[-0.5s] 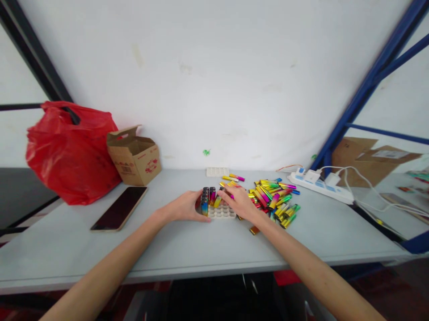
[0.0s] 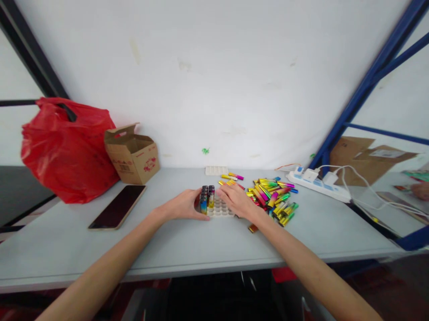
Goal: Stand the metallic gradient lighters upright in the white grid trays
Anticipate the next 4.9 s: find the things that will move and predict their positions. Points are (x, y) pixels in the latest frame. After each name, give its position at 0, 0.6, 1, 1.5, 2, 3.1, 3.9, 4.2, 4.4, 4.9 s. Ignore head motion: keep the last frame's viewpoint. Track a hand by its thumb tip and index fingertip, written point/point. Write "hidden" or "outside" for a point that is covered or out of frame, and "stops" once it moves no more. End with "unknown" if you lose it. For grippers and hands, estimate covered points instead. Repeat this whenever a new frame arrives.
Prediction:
red-gold gradient lighter: hidden (241, 182) (239, 180) (235, 182) (233, 185) (216, 203) (211, 202) stops
right hand: (216, 191)/(220, 199) (241, 184)/(239, 182) (242, 171)/(239, 173) (229, 179)/(226, 178) (226, 181)/(231, 192) (211, 201)/(220, 205) (223, 185)/(225, 191) (233, 181)/(231, 178) (235, 184)/(235, 185) (240, 172)/(240, 168)

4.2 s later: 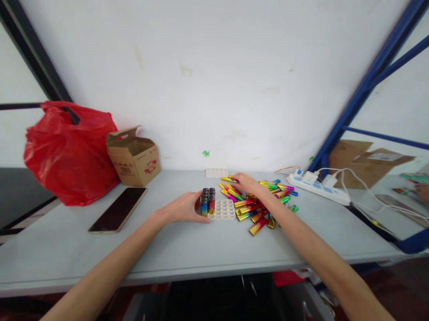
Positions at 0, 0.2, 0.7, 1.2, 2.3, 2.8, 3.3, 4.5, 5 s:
purple-gold gradient lighter: (235, 178) (237, 182) (236, 172) (240, 182) (220, 205) (209, 206) stops
gold gradient lighter: hidden hidden hidden hidden hidden hidden (260, 183) (247, 180) (237, 189)
right hand: (233, 183)/(231, 181) (235, 186)/(235, 188) (240, 175)/(240, 171) (238, 172)/(235, 177) (216, 199)/(225, 207) (206, 217)/(212, 211) (257, 180)/(257, 181) (246, 173)/(244, 181) (235, 176)/(239, 194)

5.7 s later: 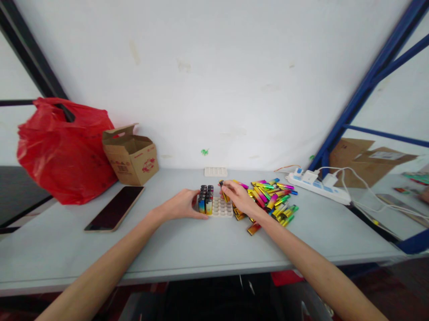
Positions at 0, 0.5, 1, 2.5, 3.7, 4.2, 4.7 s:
magenta-gold gradient lighter: hidden hidden hidden (239, 183) (219, 195) stops
right hand: (221, 187)/(221, 190) (219, 192)/(217, 187) (223, 189)/(220, 184) (230, 178)/(234, 188) (217, 196)/(221, 199) (238, 182)/(237, 184) (262, 183)/(260, 180)

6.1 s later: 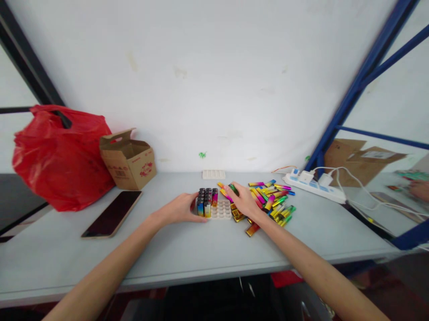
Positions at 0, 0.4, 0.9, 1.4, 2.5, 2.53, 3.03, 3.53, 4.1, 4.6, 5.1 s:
green-gold gradient lighter: (234, 190) (225, 199) (215, 200) (215, 202) (215, 202) (215, 202) (215, 202) (215, 202) hidden hidden hidden
gold gradient lighter: hidden hidden hidden (271, 185) (260, 179) (260, 179) (246, 181) (228, 194) (216, 205) (218, 200) (218, 200)
right hand: (226, 187)/(231, 196) (219, 193)/(223, 199) (213, 203)/(220, 203) (274, 187)/(267, 184) (255, 172)/(258, 182) (255, 172)/(256, 181) (241, 176)/(248, 188) (225, 189)/(231, 198) (213, 207)/(219, 207) (241, 183)/(244, 189) (260, 183)/(254, 180)

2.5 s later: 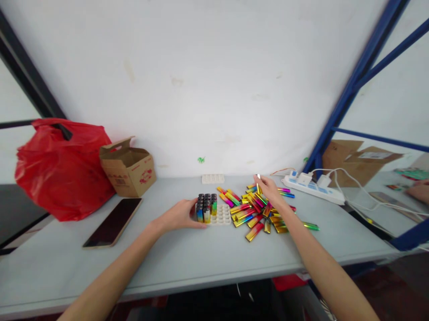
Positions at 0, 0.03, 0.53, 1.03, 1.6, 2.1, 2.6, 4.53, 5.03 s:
white grid tray: (216, 216) (216, 216) (216, 216) (216, 216) (215, 219) (216, 215) (215, 215) (217, 207) hidden
gold gradient lighter: (259, 183) (259, 184) (245, 186) (227, 200) (215, 211) (217, 206) stops
blue-gold gradient lighter: hidden hidden hidden hidden hidden hidden (255, 185) (247, 182) (243, 187)
left hand: (207, 228)/(198, 212) (207, 228)/(198, 212) (207, 229)/(197, 213) (208, 227)/(200, 212) (208, 227)/(201, 212) (208, 227)/(201, 211) (207, 227)/(199, 213) (213, 217)/(204, 204) unknown
right hand: (253, 176)/(257, 186) (254, 176)/(255, 185) (240, 180)/(247, 192) (224, 194)/(230, 204) (213, 213)/(219, 212) (240, 188)/(243, 193) (260, 186)/(253, 183) (249, 171)/(244, 177) (233, 182)/(239, 195)

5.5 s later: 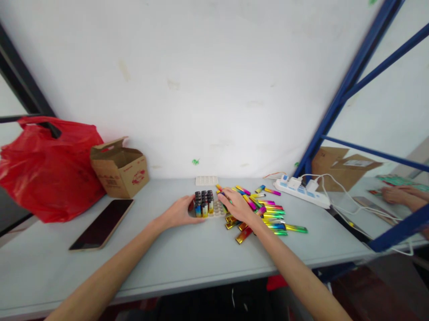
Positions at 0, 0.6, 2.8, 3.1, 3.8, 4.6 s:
blue-gold gradient lighter: (224, 197) (212, 209) (203, 216) stops
green-gold gradient lighter: hidden hidden (238, 190) (236, 190) (231, 195) (217, 204)
right hand: (219, 195)/(222, 203) (209, 211)/(212, 210) (240, 184)/(237, 190) (234, 187)/(231, 189) (224, 192)/(229, 201) (213, 207)/(218, 209)

